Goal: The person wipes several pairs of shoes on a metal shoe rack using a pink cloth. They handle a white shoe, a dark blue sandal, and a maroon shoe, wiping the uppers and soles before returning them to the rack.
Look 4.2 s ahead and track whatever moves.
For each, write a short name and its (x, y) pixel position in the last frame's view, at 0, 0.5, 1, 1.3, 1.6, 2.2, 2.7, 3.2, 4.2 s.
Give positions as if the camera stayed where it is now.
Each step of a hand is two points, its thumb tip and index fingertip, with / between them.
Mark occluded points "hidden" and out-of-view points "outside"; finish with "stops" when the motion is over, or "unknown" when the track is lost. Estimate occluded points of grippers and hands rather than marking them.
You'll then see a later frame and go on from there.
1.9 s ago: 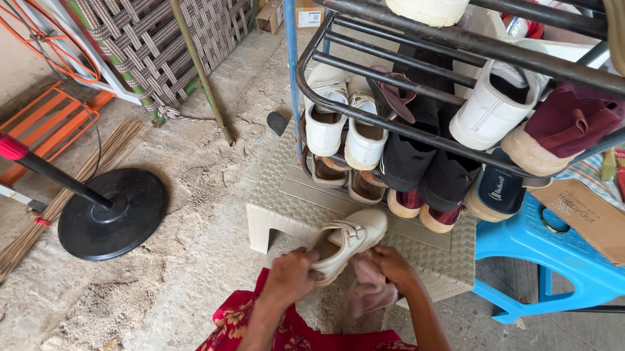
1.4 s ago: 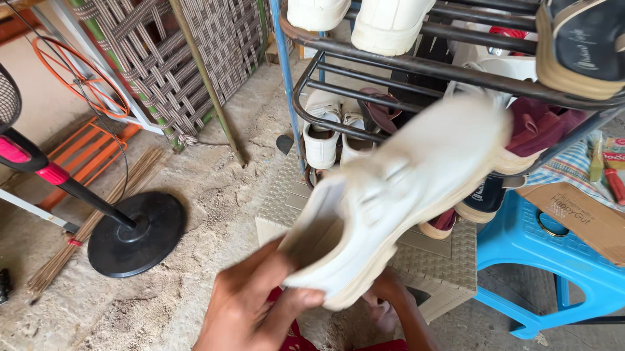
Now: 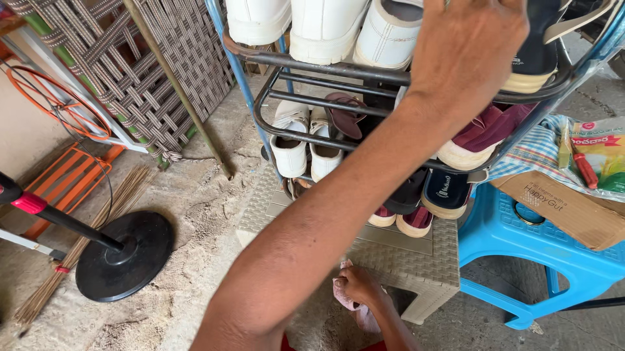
dark blue sandal with beige straps: (540, 41) (540, 41) (540, 41) (540, 41) (556, 18) (343, 183) (294, 269) (302, 260) (320, 243)
pink cloth: (350, 294) (348, 293) (347, 293) (348, 294) (355, 310) (351, 304) (367, 271) (346, 272) (336, 295)
right hand: (337, 280)/(341, 282) (337, 279)/(337, 279) (335, 279)/(336, 279) (336, 279)/(338, 279) (330, 279)/(335, 265) (331, 277)/(335, 269) (362, 247)/(358, 239) (344, 255)/(345, 236) (303, 283)/(296, 264)

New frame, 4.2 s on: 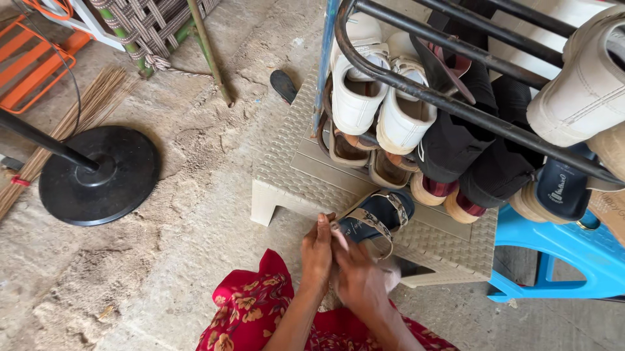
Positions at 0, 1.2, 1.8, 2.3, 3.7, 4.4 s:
dark blue sandal with beige straps: (373, 216) (345, 212) (358, 217) (344, 238) (353, 239) (348, 233)
pink cloth: (387, 278) (405, 276) (355, 263) (372, 276) (398, 273) (363, 234)
left hand: (321, 217)/(333, 218) (311, 216)/(317, 207) (323, 224)/(332, 216) (313, 222)/(319, 219) (315, 221)/(319, 216) (316, 219)/(323, 214)
right hand: (346, 258)/(338, 235) (408, 240)/(411, 224) (372, 234)/(375, 209) (376, 242)/(368, 226) (410, 253)/(411, 231) (356, 254)/(351, 238)

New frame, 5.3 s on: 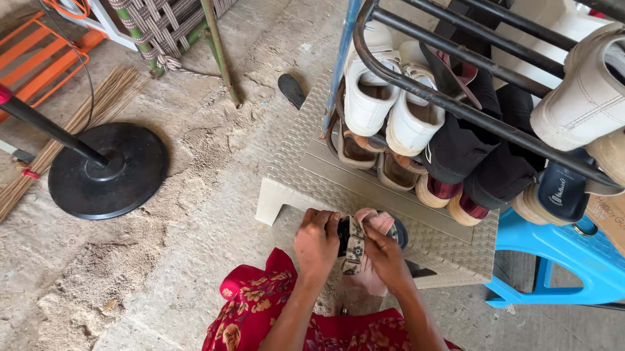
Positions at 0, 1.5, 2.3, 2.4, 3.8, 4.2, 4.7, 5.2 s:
dark blue sandal with beige straps: (355, 238) (360, 230) (350, 234) (349, 234) (363, 232) (368, 237) (377, 249) (372, 247)
pink cloth: (369, 255) (409, 265) (387, 257) (389, 257) (392, 280) (437, 245) (398, 256) (418, 267)
left hand: (334, 215)/(333, 215) (333, 211)/(328, 209) (322, 209)/(316, 214) (321, 208)/(315, 214) (320, 220)/(328, 228) (345, 241)/(342, 210) (362, 249)/(359, 203) (340, 227)/(335, 219)
right hand: (367, 237)/(362, 222) (426, 249)/(420, 238) (383, 228)/(384, 206) (388, 227)/(389, 206) (408, 263)/(418, 253) (433, 245)/(465, 227) (412, 244)/(401, 231) (423, 263)/(424, 238)

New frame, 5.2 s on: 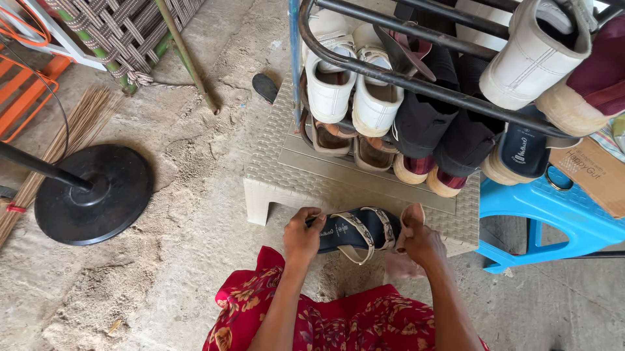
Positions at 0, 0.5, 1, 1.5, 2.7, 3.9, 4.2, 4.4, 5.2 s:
dark blue sandal with beige straps: (355, 231) (349, 233) (356, 234) (331, 254) (353, 202) (339, 220) stops
pink cloth: (405, 246) (392, 247) (417, 236) (342, 228) (365, 254) (392, 235) (377, 237) (379, 243) (352, 273)
left hand: (322, 216)/(318, 210) (320, 212)/(320, 213) (318, 209)/(318, 214) (328, 212)/(321, 224) (304, 209)/(315, 212) (312, 213)/(305, 206) (313, 212)/(309, 209) stops
right hand: (409, 241)/(407, 217) (398, 236)/(385, 215) (422, 226)/(422, 200) (337, 252)/(336, 230) (377, 227)/(380, 218) (401, 219)/(419, 190) (388, 218)/(385, 201) (390, 216)/(384, 203) (357, 240)/(351, 215)

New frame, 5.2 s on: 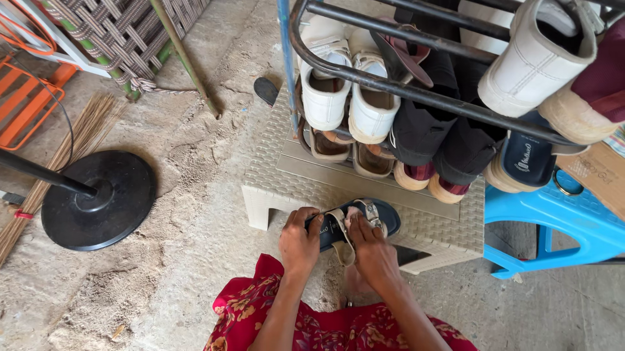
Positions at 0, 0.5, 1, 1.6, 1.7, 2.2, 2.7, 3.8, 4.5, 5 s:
dark blue sandal with beige straps: (348, 223) (353, 221) (349, 222) (366, 218) (366, 217) (353, 215) (355, 217) (359, 221) stops
pink cloth: (357, 278) (362, 271) (400, 245) (330, 280) (331, 278) (410, 253) (400, 262) (398, 243) (417, 234) (364, 222)
left hand: (319, 217)/(315, 212) (325, 215)/(323, 211) (311, 205)/(317, 213) (319, 207)/(326, 213) (329, 216)/(326, 213) (310, 212)/(315, 205) (312, 212)/(319, 205) (326, 223)/(328, 212) (327, 219)/(325, 211) (334, 225)/(329, 217)
right hand: (364, 244)/(357, 219) (366, 237)/(362, 215) (409, 234)/(407, 215) (340, 264)/(329, 251) (344, 273)/(328, 260) (422, 225)/(420, 204) (419, 225)/(415, 212) (414, 226)/(412, 203) (430, 218)/(430, 199) (377, 236)/(372, 216)

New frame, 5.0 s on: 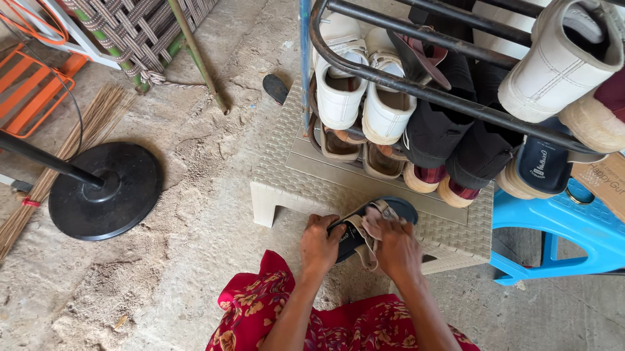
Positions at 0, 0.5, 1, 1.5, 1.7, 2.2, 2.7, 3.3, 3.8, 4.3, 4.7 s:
dark blue sandal with beige straps: (366, 225) (362, 228) (380, 227) (370, 230) (365, 226) (372, 233) (410, 260) outside outside outside outside
pink cloth: (371, 226) (372, 239) (353, 252) (384, 282) (406, 281) (402, 250) (399, 292) (393, 279) (392, 272) stops
left hand: (341, 228)/(336, 219) (331, 210)/(336, 230) (350, 221)/(347, 230) (347, 227)/(342, 225) (340, 225)/(339, 221) (339, 236)/(346, 237) (345, 269)/(354, 248) outside outside outside (623, 197)/(622, 125)
right hand: (384, 240)/(379, 220) (384, 247)/(380, 227) (367, 259)/(357, 231) (388, 284)/(379, 279) (412, 275)/(404, 272) (422, 239)/(422, 224) (407, 253)/(397, 231) (403, 264)/(386, 249) (407, 265)/(388, 247) (406, 265)/(385, 247) (406, 267)/(383, 250)

